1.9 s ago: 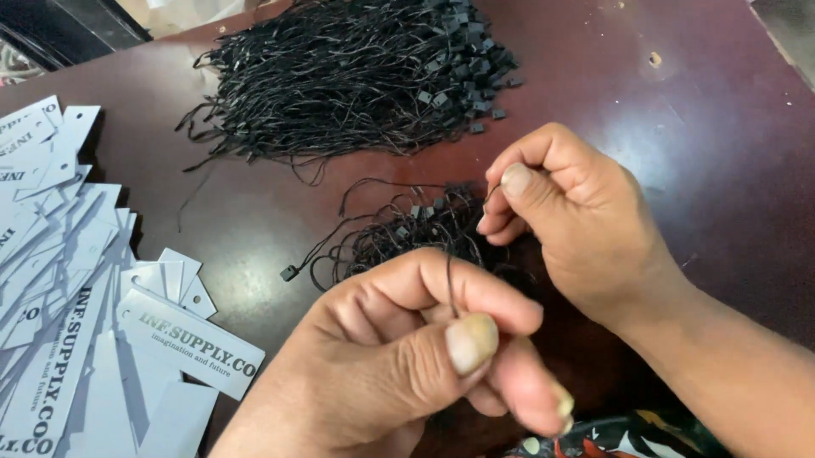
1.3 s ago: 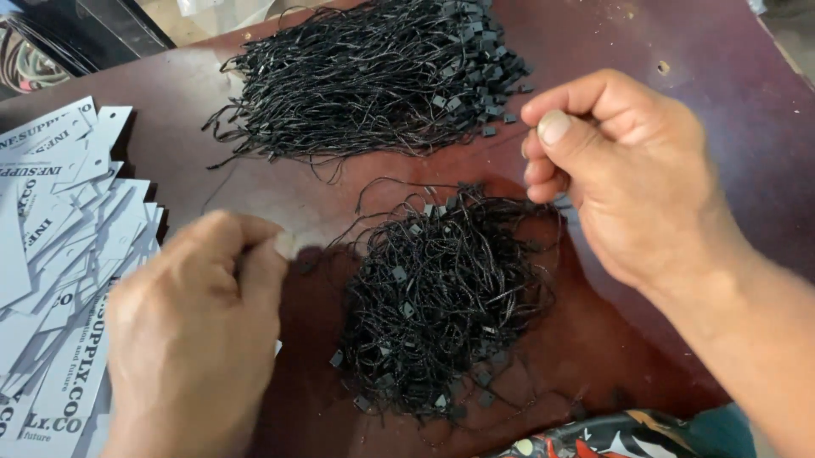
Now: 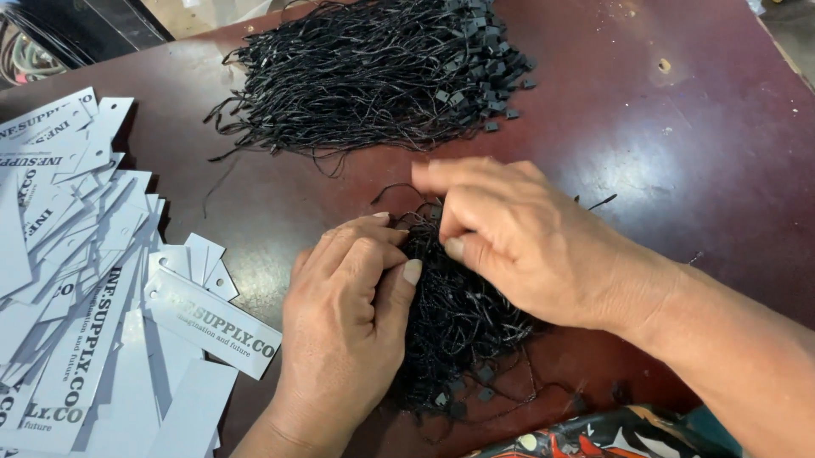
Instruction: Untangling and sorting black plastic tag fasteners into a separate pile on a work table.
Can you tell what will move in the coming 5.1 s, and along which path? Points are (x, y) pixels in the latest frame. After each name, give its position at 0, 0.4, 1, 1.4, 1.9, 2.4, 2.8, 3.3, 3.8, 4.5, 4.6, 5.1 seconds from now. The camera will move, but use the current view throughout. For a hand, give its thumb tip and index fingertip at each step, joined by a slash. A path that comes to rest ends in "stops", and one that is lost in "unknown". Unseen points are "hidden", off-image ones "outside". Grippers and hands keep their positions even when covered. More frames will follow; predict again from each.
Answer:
black string tag fastener: (433, 232) (443, 236) (439, 210) (399, 90) (378, 78) (377, 91) hidden hidden hidden hidden hidden hidden
black string tag fastener: hidden hidden hidden hidden hidden hidden hidden (523, 246) (542, 225) (565, 212) (559, 216) (517, 239)
left hand: (409, 264)/(399, 274) (400, 258)/(395, 269) (351, 238)/(345, 252) (241, 122)/(243, 131) (229, 104)/(227, 117) (253, 114)/(252, 122) (217, 109)/(203, 85) (439, 269)/(420, 228) (434, 265)/(418, 232) (435, 262)/(420, 230) (436, 264)/(420, 228) (529, 273)/(514, 189)
right hand: (450, 247)/(459, 246) (471, 224)/(473, 235) (508, 164)/(506, 163) (548, 36)/(550, 33) (512, 39)/(519, 43) (496, 60)/(498, 59) (559, 42)/(554, 5) (522, 240)/(524, 235) (565, 222)/(560, 214) (585, 203)/(578, 170) (585, 203)/(589, 196) (529, 228)/(524, 213)

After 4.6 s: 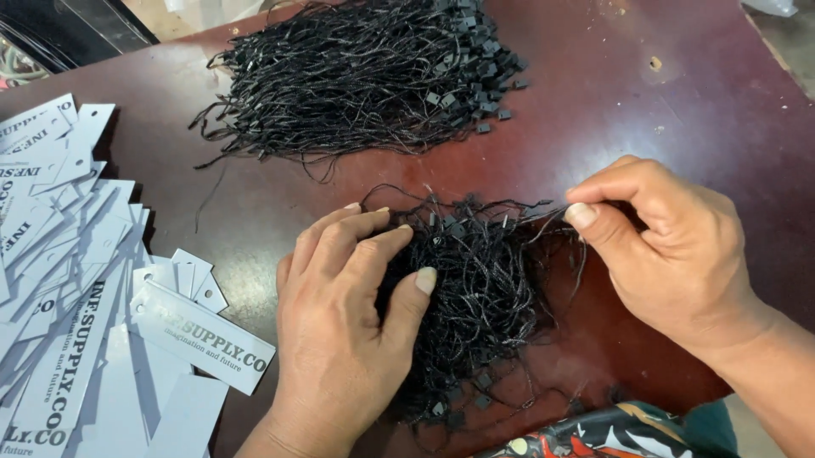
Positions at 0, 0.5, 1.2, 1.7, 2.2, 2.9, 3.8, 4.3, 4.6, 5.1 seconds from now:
black string tag fastener: (550, 219) (508, 245) (494, 245) (494, 209) (483, 247) (498, 248) (494, 227) (480, 224) (494, 244) (537, 203)
left hand: (426, 272)/(409, 235) (520, 281)/(503, 195) (481, 259)/(486, 259) (451, 271)/(419, 184) (484, 267)/(477, 279) (476, 276)/(476, 292) (488, 226)/(492, 233) (471, 232)/(471, 259) (482, 245)/(490, 275) (509, 270)/(499, 295)
right hand: (575, 206)/(580, 198) (519, 234)/(514, 218) (496, 251)/(495, 242) (512, 220)/(506, 214) (491, 238)/(481, 237) (515, 196)/(498, 204) (498, 227)/(484, 223) (540, 246)/(533, 108) (497, 241)/(469, 206) (579, 137)/(552, 134)

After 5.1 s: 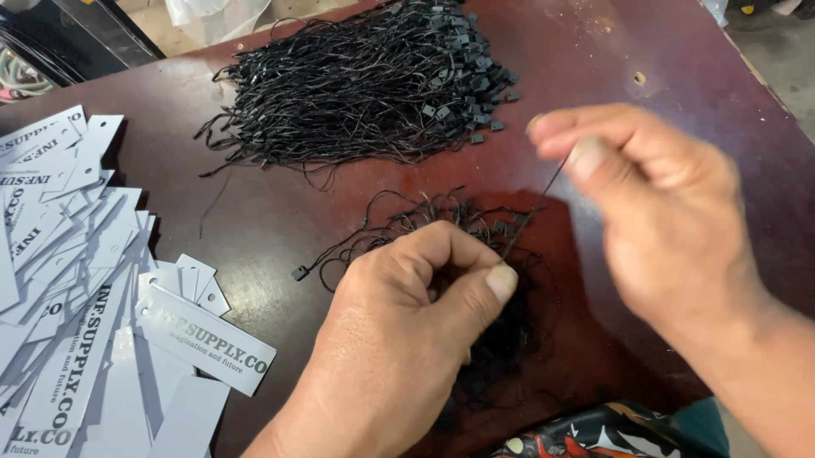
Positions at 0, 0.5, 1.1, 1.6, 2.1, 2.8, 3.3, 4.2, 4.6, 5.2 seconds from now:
black string tag fastener: (535, 210) (509, 182) (425, 217) (408, 137) (381, 80) (372, 90) (367, 90) hidden hidden hidden
left hand: (508, 274)/(499, 298) (415, 254)/(423, 267) (312, 245)/(314, 255) (273, 158)/(272, 180) (250, 116)/(252, 126) (244, 116)/(248, 122) (241, 119)/(248, 124) (224, 101)/(223, 91) (382, 215)/(383, 196) (466, 276)/(452, 253)
right hand: (574, 148)/(548, 145) (605, 123)/(589, 117) (530, 184)/(525, 180) (549, 114)/(547, 101) (506, 41)/(505, 39) (490, 57)/(492, 56) (483, 61)/(479, 58) (539, 61)/(529, 47) (520, 259)/(517, 255) (527, 289)/(546, 261)

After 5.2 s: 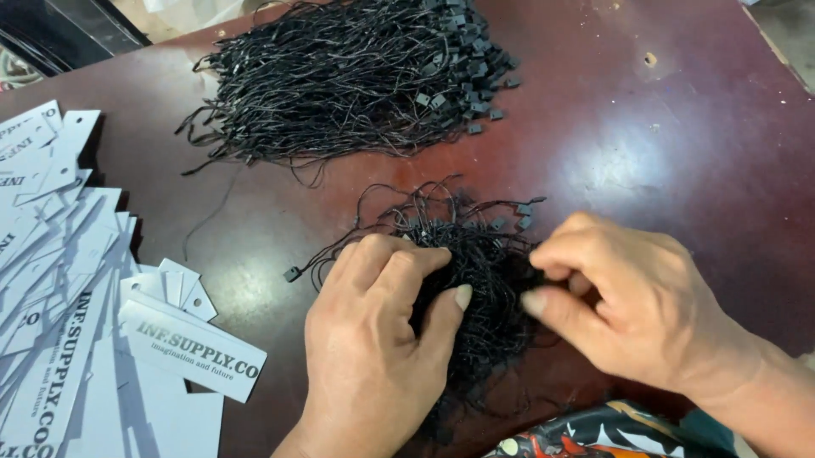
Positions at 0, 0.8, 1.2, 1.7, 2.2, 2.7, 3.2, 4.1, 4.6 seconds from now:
black string tag fastener: hidden hidden hidden (539, 262) (574, 238) (525, 238) (569, 229) (532, 213) (534, 216)
left hand: (459, 282)/(444, 259) (451, 271)/(442, 254) (452, 269)/(443, 253) (452, 269)/(443, 256) (446, 270)/(435, 239) (437, 261)/(437, 257) (434, 261)/(437, 257) (453, 265)/(441, 244) (496, 291)/(469, 231)
right hand: (523, 295)/(544, 264) (505, 287)/(522, 278) (493, 314)/(517, 279) (551, 249)/(532, 239) (599, 210)/(582, 215) (539, 241)/(540, 234) (600, 216)/(564, 204) (547, 203)/(537, 201) (540, 218)/(549, 213)

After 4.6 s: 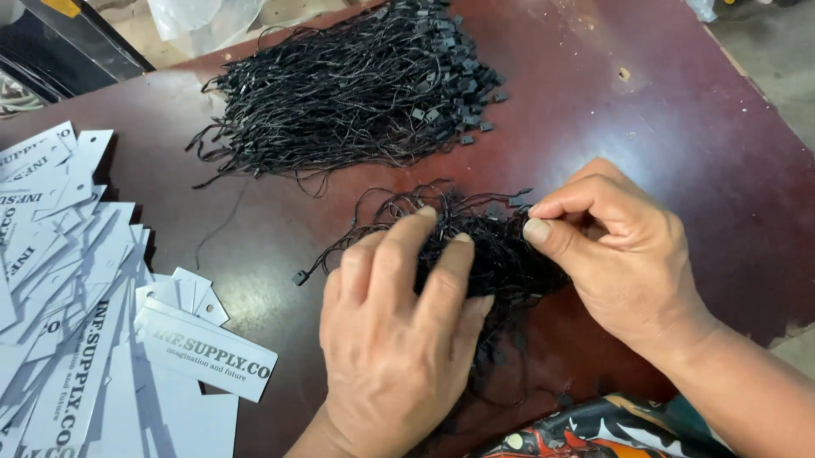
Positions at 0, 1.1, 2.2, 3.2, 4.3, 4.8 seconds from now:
black string tag fastener: (522, 223) (515, 225) (508, 256) (492, 178) (420, 207) (370, 86)
left hand: (489, 290)/(463, 238) (514, 302)/(514, 206) (531, 269)/(522, 276) (442, 234)/(460, 223) (288, 267)/(300, 268) (230, 124)/(227, 139)
right hand: (528, 224)/(535, 219) (526, 231)/(523, 217) (510, 248)/(516, 244) (573, 148)/(570, 135) (543, 151)/(535, 136) (503, 43)/(489, 47)

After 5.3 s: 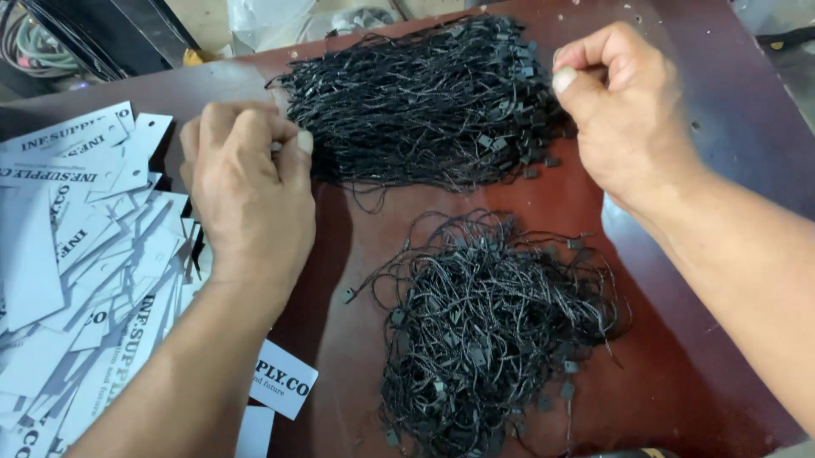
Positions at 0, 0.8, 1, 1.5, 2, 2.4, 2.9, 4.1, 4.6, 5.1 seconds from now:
black string tag fastener: hidden hidden hidden hidden hidden hidden (560, 370) (579, 336) (567, 300) (652, 244)
left hand: (290, 138)/(288, 146) (299, 140)/(302, 152) (300, 138)/(300, 149) (296, 135)/(292, 134) (487, 270)/(479, 257) (524, 317)/(517, 315) (520, 319)/(514, 313) (596, 393)/(570, 275) (583, 319)/(580, 305) (537, 368)/(545, 386)
right hand: (565, 78)/(561, 73) (551, 94)/(548, 87) (551, 96)/(545, 89) (617, 116)/(610, 98) (587, 325)/(616, 339) (567, 422)/(576, 366) (555, 365)/(611, 373) (587, 339)/(584, 328) (569, 307)/(561, 278) (738, 127)/(759, 115)

